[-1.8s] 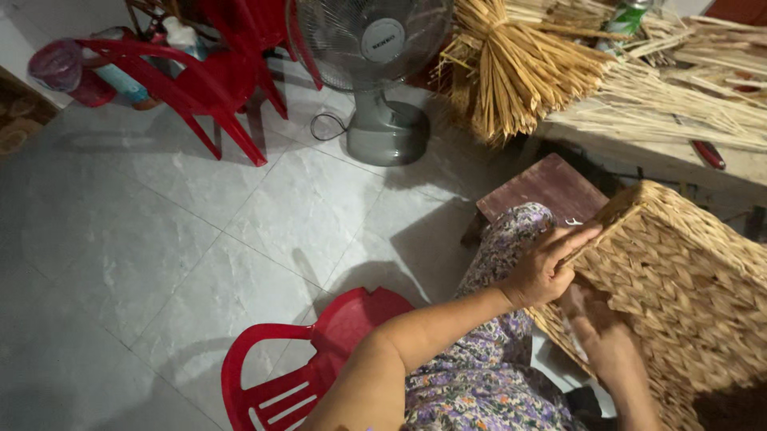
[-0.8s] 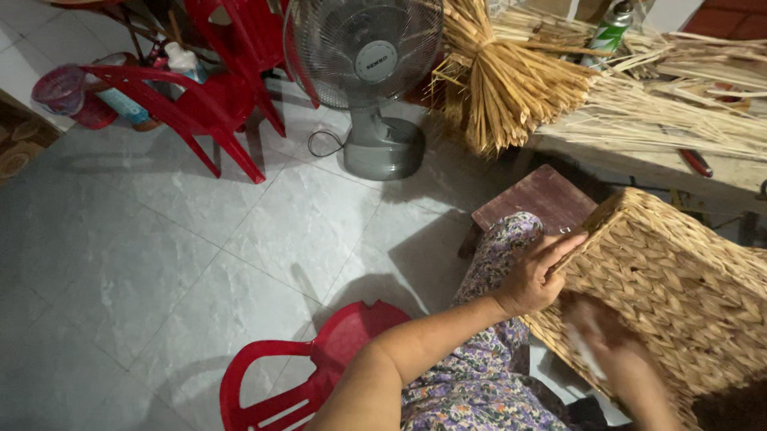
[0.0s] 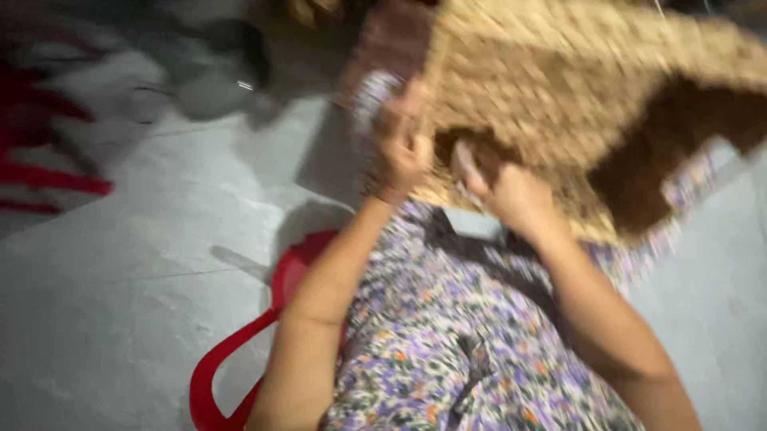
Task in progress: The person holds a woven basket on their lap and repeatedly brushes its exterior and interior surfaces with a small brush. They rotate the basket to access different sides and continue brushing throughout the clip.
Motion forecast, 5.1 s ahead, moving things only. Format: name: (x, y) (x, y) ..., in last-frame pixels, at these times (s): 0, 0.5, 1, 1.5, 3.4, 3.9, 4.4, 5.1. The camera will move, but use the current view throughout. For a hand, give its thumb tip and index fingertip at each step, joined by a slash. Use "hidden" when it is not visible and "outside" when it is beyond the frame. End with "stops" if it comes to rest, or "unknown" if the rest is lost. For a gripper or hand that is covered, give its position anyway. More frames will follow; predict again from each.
rectangular woven basket: (575, 114) (538, 157) (543, 145) (542, 151) (546, 118) hidden hidden (519, 139)
small oval pale pink brush: (467, 168) (535, 185) (526, 176) (455, 172) (539, 188) (535, 187) (535, 186) (524, 156)
left hand: (416, 131)/(417, 84) (405, 137)/(405, 90) (407, 135)/(405, 86) (405, 136)/(406, 86) (434, 64)/(452, 45) unknown
right hand: (468, 179)/(484, 161) (524, 206)/(562, 224) (519, 200)/(554, 215) (454, 191)/(472, 172) (532, 196)/(546, 165) (520, 202)/(540, 166) (521, 203)/(537, 166) (510, 170)/(534, 179)

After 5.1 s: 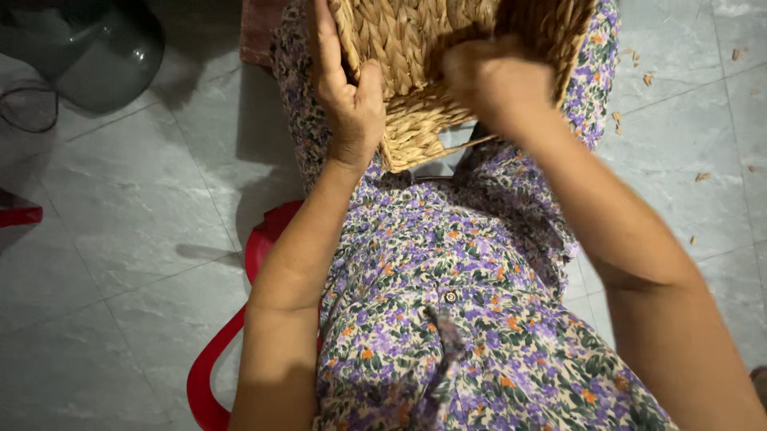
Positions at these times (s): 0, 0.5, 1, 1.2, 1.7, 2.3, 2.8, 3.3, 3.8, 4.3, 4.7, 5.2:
rectangular woven basket: (449, 48) (459, 48) (458, 43) (460, 35) (461, 35) (460, 32) (461, 36) (464, 1) outside outside outside outside
small oval pale pink brush: (465, 66) (398, 99) (446, 79) (399, 99) (453, 71) (489, 56) (419, 94) (410, 89) (489, 49) (420, 75) (468, 64) (459, 64)
left hand: (364, 60)/(319, 2) (362, 59)/(320, 1) (365, 55)/outside (362, 56)/outside (365, 52)/outside (365, 51)/outside (366, 51)/outside (368, 45)/outside (374, 44)/outside stops
right hand: (452, 86)/(482, 90) (395, 121)/(394, 86) (435, 96)/(456, 85) (390, 118)/(389, 81) (438, 91)/(457, 88) (468, 78)/(510, 90) (417, 117)/(424, 87) (405, 105)/(414, 74) (469, 67)/(505, 63) (421, 91)/(439, 73) (454, 68)/(487, 83) (449, 78)/(466, 55)

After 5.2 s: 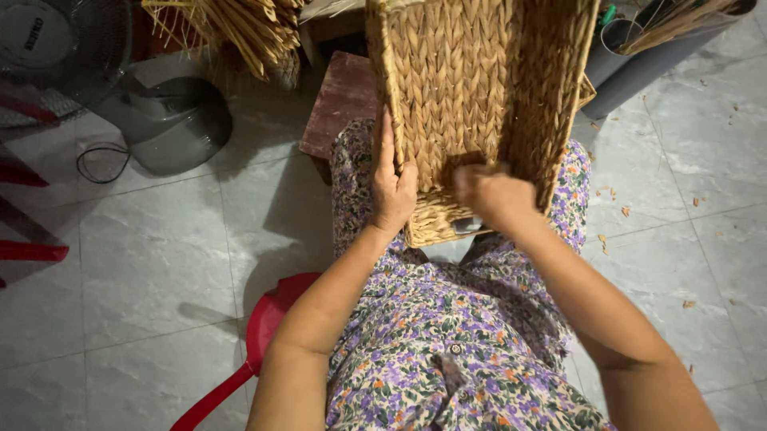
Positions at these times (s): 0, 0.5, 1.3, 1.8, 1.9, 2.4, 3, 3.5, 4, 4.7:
rectangular woven basket: (479, 108) (479, 108) (480, 113) (485, 110) (484, 110) (482, 110) (479, 115) (483, 112) (528, 109) (509, 157)
small oval pale pink brush: (467, 182) (428, 194) (426, 194) (481, 179) (464, 183) (486, 177) (438, 190) (486, 181) (469, 176) (469, 205)
left hand: (406, 162)/(384, 110) (406, 162)/(385, 109) (407, 159)/(385, 107) (410, 159)/(388, 108) (410, 159)/(388, 107) (408, 161)/(387, 109) (408, 159)/(384, 113) (413, 177)/(390, 136) (412, 104)/(433, 55) (462, 112)/(518, 109)
right hand: (459, 191)/(473, 176) (422, 204)/(427, 181) (415, 202)/(422, 183) (471, 187)/(490, 188) (453, 188)/(466, 187) (468, 191)/(500, 202) (437, 203)/(443, 183) (476, 193)/(490, 165) (465, 191)/(472, 152) (469, 215)/(475, 183)

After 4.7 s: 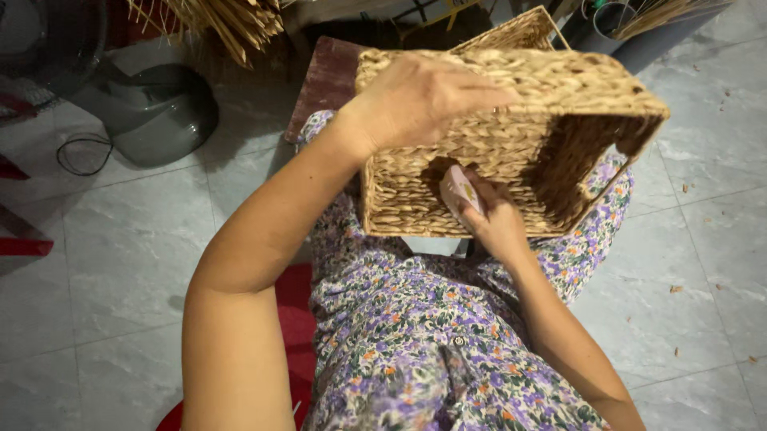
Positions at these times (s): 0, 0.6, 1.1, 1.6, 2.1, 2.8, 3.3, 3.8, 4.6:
rectangular woven basket: (503, 146) (491, 139) (484, 142) (483, 139) (483, 140) (482, 140) (484, 138) (491, 139) (494, 137)
small oval pale pink brush: (463, 195) (409, 184) (508, 183) (391, 183) (518, 179) (464, 180) (418, 185) (519, 179) (479, 180)
left hand: (455, 100)/(513, 96) (369, 156)/(351, 109) (363, 160)/(347, 112) (364, 154)/(345, 110) (362, 158)/(347, 113) (361, 160)/(346, 113) (363, 152)/(347, 111) stops
right hand: (462, 205)/(468, 173) (412, 201)/(430, 202) (495, 186)/(511, 185) (395, 200)/(421, 209) (503, 185)/(520, 179) (464, 195)/(485, 203) (414, 203)/(440, 202) (501, 187)/(519, 183) (478, 189)/(500, 204)

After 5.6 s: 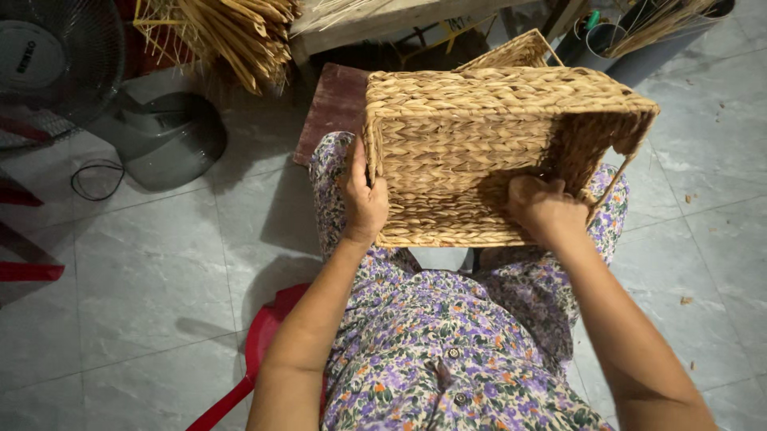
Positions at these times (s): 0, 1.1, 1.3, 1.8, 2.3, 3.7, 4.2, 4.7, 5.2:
small oval pale pink brush: (521, 192) (459, 201) (404, 208) (505, 197) (442, 204) (440, 203) (518, 195) (429, 208) (517, 194)
left hand: (373, 175)/(358, 133) (372, 177)/(358, 134) (370, 178)/(355, 135) (374, 176)/(360, 135) (372, 180)/(357, 136) (373, 175)/(358, 135) (374, 176)/(359, 135) (373, 179)/(356, 137) (382, 194)/(383, 177)
right hand: (510, 203)/(535, 196) (453, 216)/(483, 228) (409, 222)/(437, 229) (495, 201)/(517, 205) (444, 212)/(468, 220) (442, 219)/(472, 224) (502, 203)/(526, 205) (431, 218)/(460, 230) (512, 203)/(520, 185)

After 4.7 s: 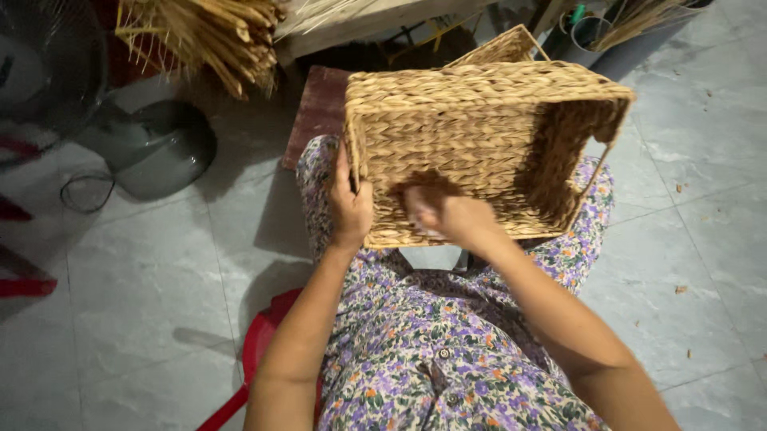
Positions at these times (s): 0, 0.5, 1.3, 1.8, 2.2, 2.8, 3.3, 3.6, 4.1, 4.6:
rectangular woven basket: (479, 152) (475, 150) (459, 127) (451, 122) (451, 123) (449, 124) (453, 126) (450, 130) (452, 130) (460, 128)
small oval pale pink brush: (419, 207) (507, 190) (461, 209) (441, 206) (452, 196) (418, 203) (414, 208) (455, 195) (409, 209) (428, 206)
left hand: (361, 180)/(342, 138) (371, 194)/(371, 177) (415, 49)/(425, 47) (381, 136)/(345, 79) (377, 152)/(347, 100) (377, 152)/(348, 101) (381, 153)/(351, 101) stops
right hand: (421, 217)/(452, 228) (502, 200)/(509, 182) (454, 225)/(470, 196) (431, 221)/(439, 193) (443, 202)/(455, 195) (417, 212)/(421, 200) (414, 212)/(423, 197) (446, 204)/(463, 200) (406, 219)/(412, 198) (426, 214)/(446, 202)

